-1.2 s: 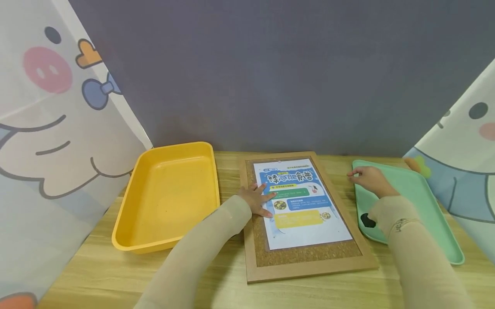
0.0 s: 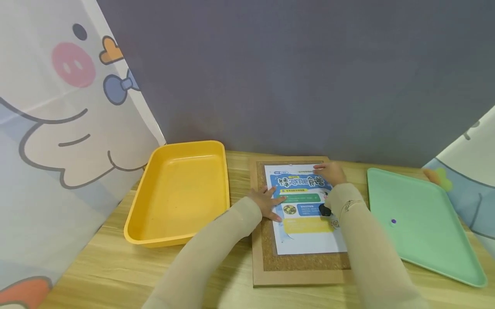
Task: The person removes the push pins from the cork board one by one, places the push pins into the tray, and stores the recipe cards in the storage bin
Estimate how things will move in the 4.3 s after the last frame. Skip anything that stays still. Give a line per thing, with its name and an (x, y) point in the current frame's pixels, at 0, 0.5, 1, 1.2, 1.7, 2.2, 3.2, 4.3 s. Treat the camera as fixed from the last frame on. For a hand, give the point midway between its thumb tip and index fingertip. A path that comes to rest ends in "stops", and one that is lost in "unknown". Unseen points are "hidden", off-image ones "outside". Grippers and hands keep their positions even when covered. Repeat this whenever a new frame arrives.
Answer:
right hand: (317, 170) (302, 170) (297, 170) (296, 170) (294, 169) (294, 166) (294, 167) (301, 170)

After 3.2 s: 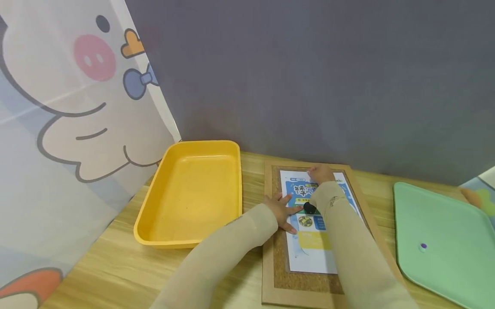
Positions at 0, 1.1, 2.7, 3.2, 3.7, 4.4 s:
small white push pin: (309, 173) (318, 176) (358, 200) (375, 208) (375, 212) hidden
right hand: (312, 175) (320, 178) (356, 209) (373, 214) (375, 219) unknown

